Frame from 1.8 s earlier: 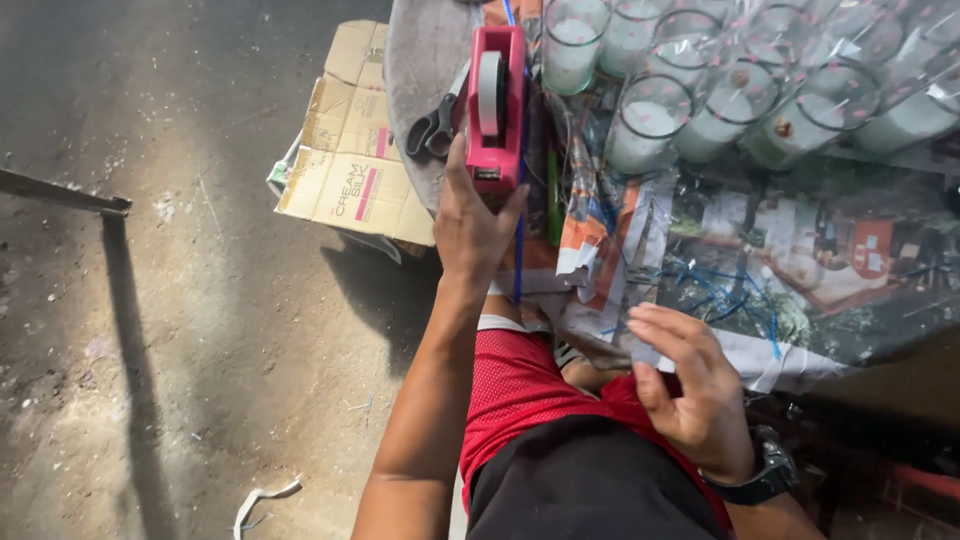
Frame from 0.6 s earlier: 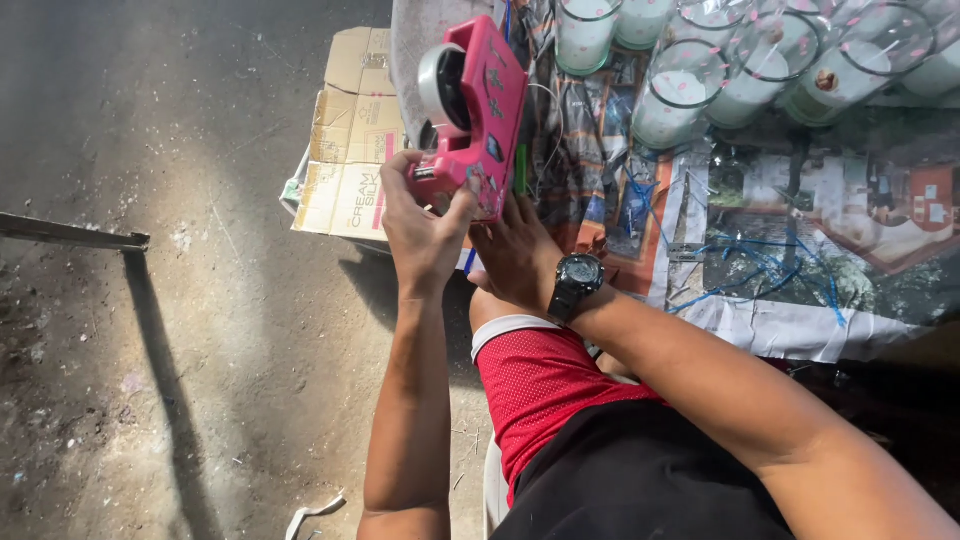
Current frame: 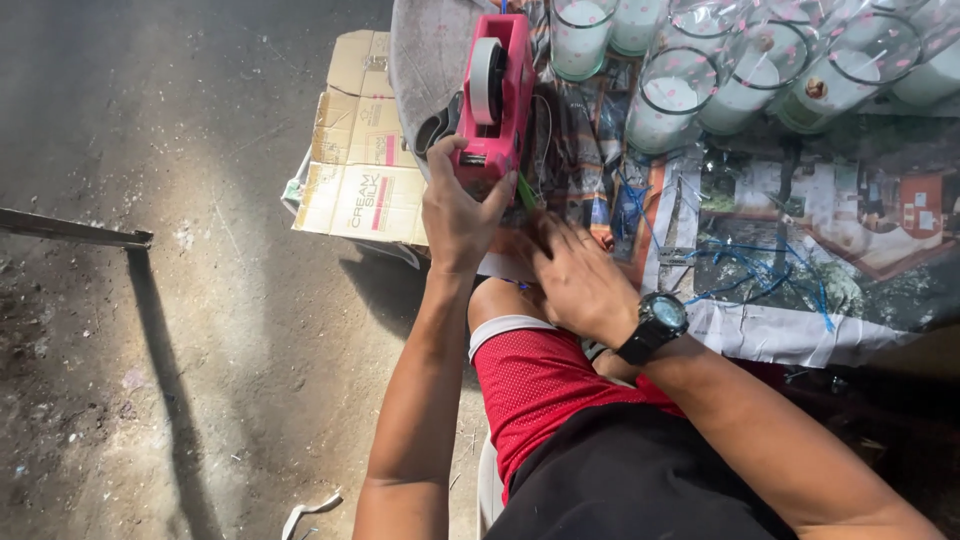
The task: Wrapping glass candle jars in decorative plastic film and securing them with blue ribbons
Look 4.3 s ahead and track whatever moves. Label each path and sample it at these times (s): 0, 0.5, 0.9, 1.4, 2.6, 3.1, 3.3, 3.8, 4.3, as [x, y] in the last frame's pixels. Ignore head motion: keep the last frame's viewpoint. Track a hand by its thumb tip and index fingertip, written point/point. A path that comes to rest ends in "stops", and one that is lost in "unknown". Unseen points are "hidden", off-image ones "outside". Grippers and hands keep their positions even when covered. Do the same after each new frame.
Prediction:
pink tape dispenser: [494, 102] [496, 102] [487, 108] [533, 93] [530, 110] [516, 108] [510, 103] [499, 95] [499, 95]
black-handled scissors: [435, 129] [435, 129] [435, 129] [435, 129] hidden [407, 135] [368, 111] [446, 188] [741, 342]
orange-bordered newspaper sheet: [578, 202] [571, 209] [567, 206] [546, 211] [530, 206] stops
left hand: [512, 179]/[465, 145] [508, 183]/[460, 150] [502, 177]/[452, 141] [578, 175]/[534, 144] [448, 124]/[429, 120] [396, 142]/[390, 147] [323, 141]/[316, 139] [407, 236]/[401, 232] [649, 331]/[650, 327]
right hand: [534, 293]/[526, 245] [512, 314]/[508, 262] [509, 318]/[497, 261] [515, 314]/[498, 280] [549, 207]/[547, 147] [534, 203]/[526, 157] [527, 199]/[519, 149] [613, 289]/[618, 235] [814, 434]/[753, 346]

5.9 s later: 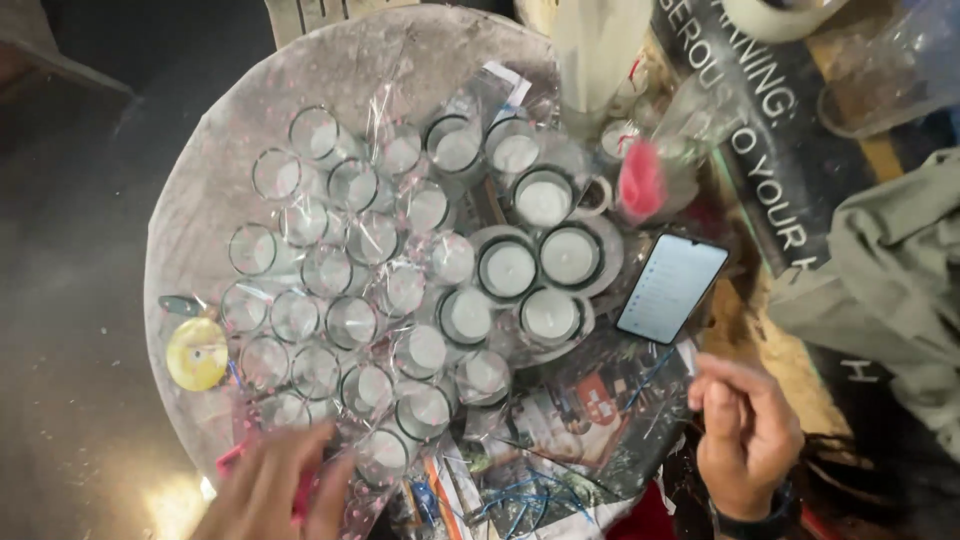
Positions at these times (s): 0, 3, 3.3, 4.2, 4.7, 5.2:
frayed white woven sack scrap: hidden [498, 330] [479, 532] outside outside outside
bunch of thin blue strands: hidden [494, 379] outside outside outside outside
left hand: [351, 455]/[333, 424] [320, 382]/[312, 371] outside outside outside outside
right hand: [718, 385]/[704, 367] [661, 422]/[671, 404] outside outside outside outside/[475, 530]

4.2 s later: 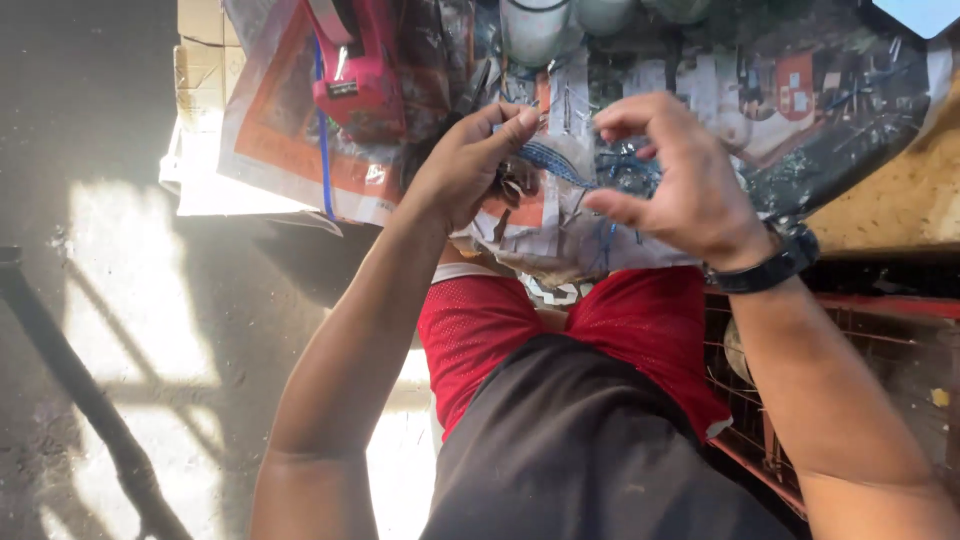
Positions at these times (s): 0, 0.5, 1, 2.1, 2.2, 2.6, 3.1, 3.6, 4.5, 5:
frayed white woven sack scrap: [567, 180] [635, 140] [623, 121] [618, 237] [629, 240] [654, 230] [666, 227] [662, 239] [677, 229] [669, 275]
bunch of thin blue strands: [558, 162] [631, 97] [616, 33] [618, 140] [630, 150] [635, 149] [632, 148] [601, 134] [643, 163] [367, 135]
left hand: [533, 110]/[538, 125] [518, 114]/[508, 74] [563, 98]/[570, 105] [588, 206]/[592, 196] [594, 215]/[596, 204] [594, 162]/[605, 138] [616, 129]/[619, 136] [554, 88]/[566, 100] [643, 192]/[640, 167] [365, 107]/[382, 118]
right hand: [597, 184]/[606, 127] [685, 98]/[679, 93] [769, 1]/[705, 17] [717, 146]/[626, 96] [662, 160]/[625, 113] [655, 159]/[627, 150] [663, 150]/[613, 174] [634, 179]/[616, 202] [655, 184]/[633, 208] [655, 214]/[635, 250]

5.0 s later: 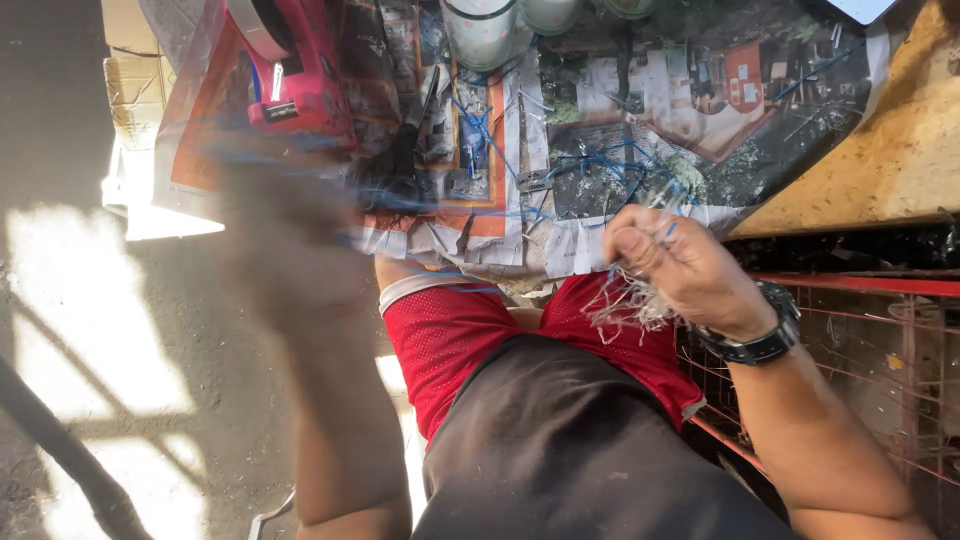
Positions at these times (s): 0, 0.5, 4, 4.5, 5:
frayed white woven sack scrap: [638, 285] [632, 276] [404, 64] stops
bunch of thin blue strands: [307, 172] [446, 243] [248, 346] [213, 275] [364, 90]
left hand: [301, 144]/[322, 152] [471, 242]/[488, 244] [221, 347]/[242, 336] [170, 250]/[198, 256] outside
right hand: [619, 224]/[602, 261] [619, 197]/[604, 230] unknown

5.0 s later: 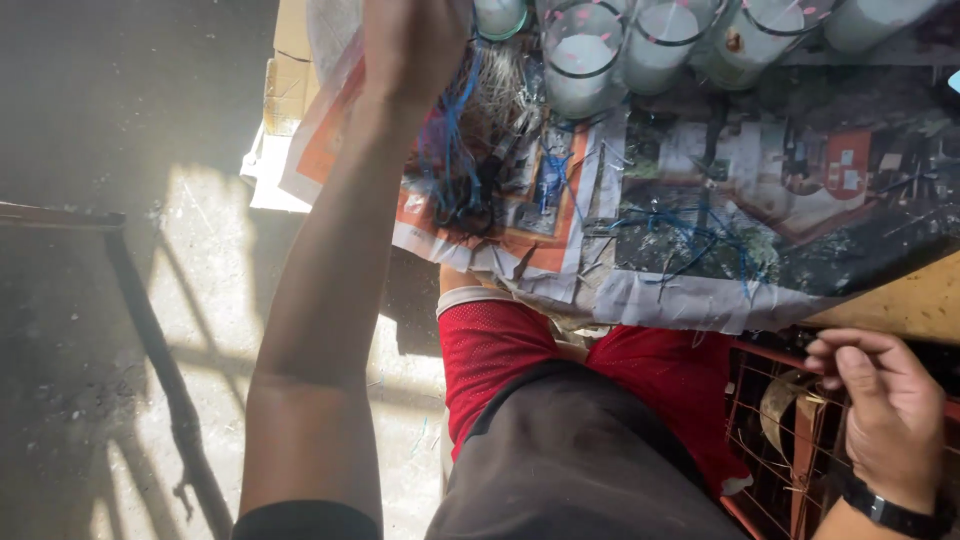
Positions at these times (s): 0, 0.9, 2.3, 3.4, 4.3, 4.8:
bunch of thin blue strands: [450, 127] [495, 110] [499, 118] [499, 118] hidden hidden
glass candle jar in dotted film: [581, 64] [581, 64] [706, 244] [748, 231] stops
single thin blue strand: hidden hidden hidden [514, 259] [508, 281] [523, 267]
left hand: outside/[457, 13] [494, 62]/[487, 12] [430, 188]/[427, 170] [490, 270]/[476, 281] [429, 354]/[434, 362] [432, 340]/[436, 349]
right hand: [846, 349]/[831, 340] [909, 366]/[897, 358] [655, 283]/[747, 207] [548, 217]/[539, 224] [491, 263]/[509, 248] [498, 262]/[512, 247]

